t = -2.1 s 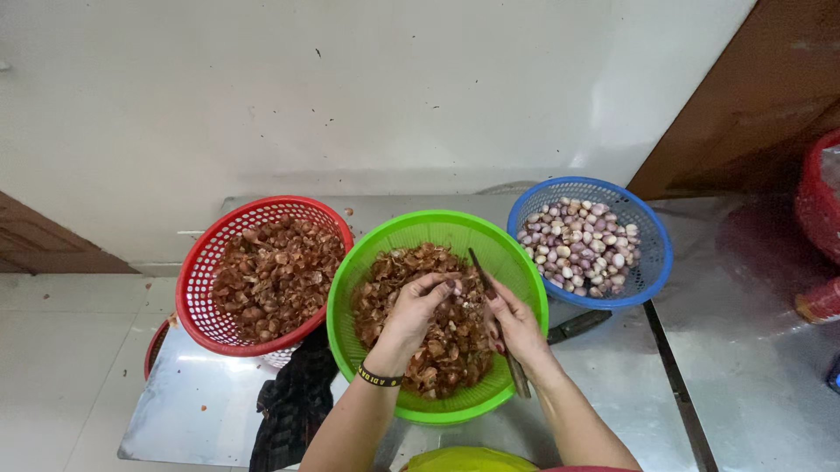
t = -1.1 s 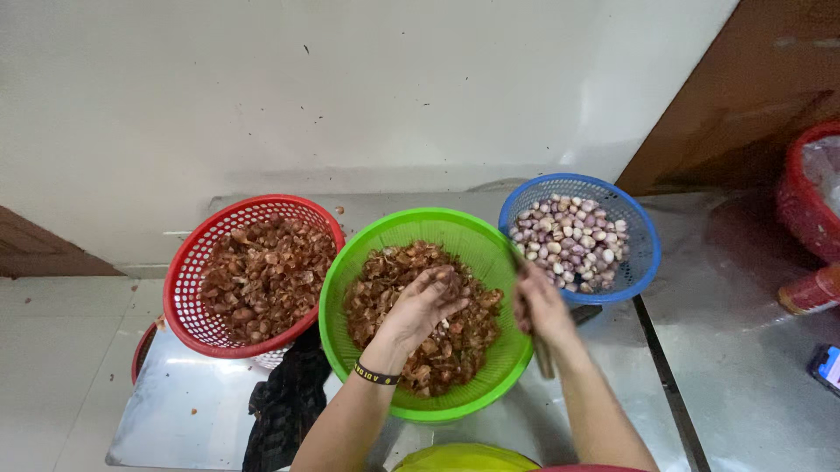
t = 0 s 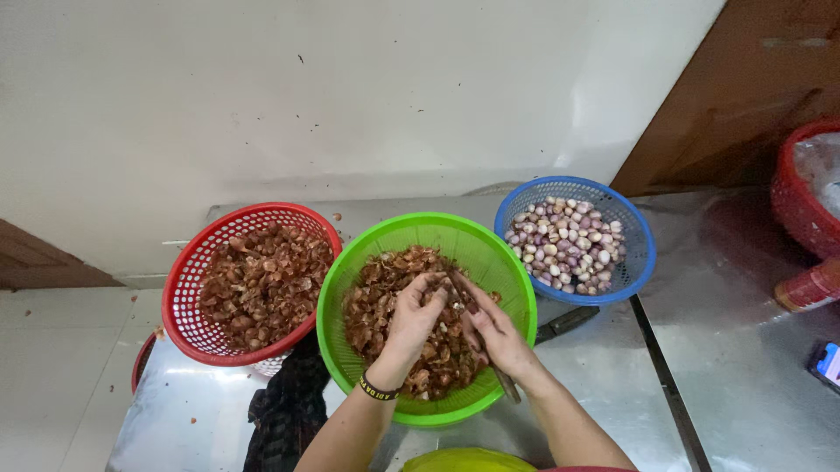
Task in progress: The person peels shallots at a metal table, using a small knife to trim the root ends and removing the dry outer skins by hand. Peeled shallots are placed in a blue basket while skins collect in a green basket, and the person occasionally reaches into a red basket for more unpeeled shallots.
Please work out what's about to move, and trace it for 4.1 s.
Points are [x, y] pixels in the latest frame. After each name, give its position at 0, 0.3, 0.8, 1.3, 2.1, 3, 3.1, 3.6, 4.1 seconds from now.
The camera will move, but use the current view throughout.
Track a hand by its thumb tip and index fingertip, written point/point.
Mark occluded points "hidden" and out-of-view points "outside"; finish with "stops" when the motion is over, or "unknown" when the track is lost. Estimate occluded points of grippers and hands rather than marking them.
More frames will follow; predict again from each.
small knife with dark blade and wooden handle: [484, 336] [474, 329] [477, 320] [489, 335] [497, 323] [490, 328] [490, 331] [492, 334] [491, 339]
right hand: [472, 313]/[461, 280] [460, 320]/[464, 276] [463, 318]/[467, 281] [475, 304]/[466, 282] [498, 299]/[479, 283] [483, 300]/[463, 281] [483, 308]/[465, 282] stops

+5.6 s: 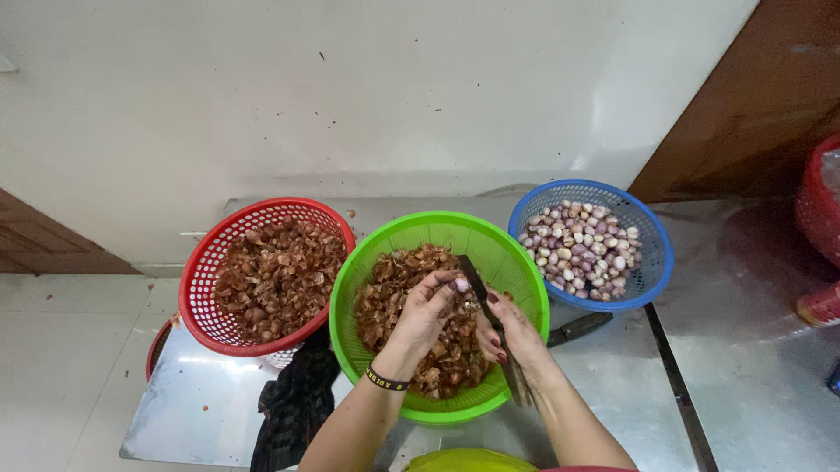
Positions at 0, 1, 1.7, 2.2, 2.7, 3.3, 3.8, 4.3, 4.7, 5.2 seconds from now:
small knife with dark blade and wooden handle: [497, 330] [491, 346] [485, 334] [477, 336] [492, 331] [491, 343] [498, 332] [494, 334] [488, 339] [488, 341]
right hand: [494, 301]/[470, 287] [479, 327]/[483, 285] [480, 305]/[465, 286] [470, 308]/[470, 273] [483, 302]/[469, 279] [474, 315]/[467, 283] [490, 303]/[483, 273] [484, 302]/[465, 280] [477, 307]/[469, 278] [473, 316]/[470, 282]

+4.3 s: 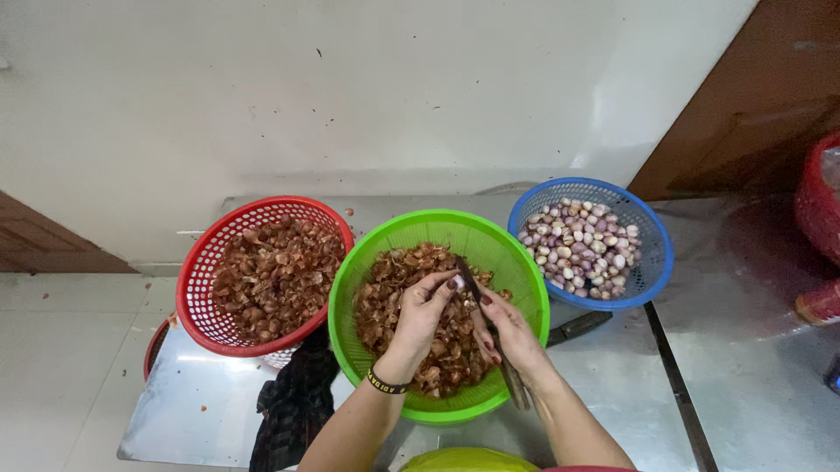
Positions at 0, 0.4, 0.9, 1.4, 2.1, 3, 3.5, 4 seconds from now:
small knife with dark blade and wooden handle: [493, 333] [488, 338] [488, 340] [501, 324] [579, 268] [496, 324] [506, 323] [486, 320]
right hand: [484, 301]/[464, 279] [477, 306]/[469, 277] [472, 314]/[470, 281] [496, 292]/[493, 262] [593, 232]/[570, 243] [491, 300]/[476, 274] [496, 295]/[506, 331] [472, 308]/[474, 268]

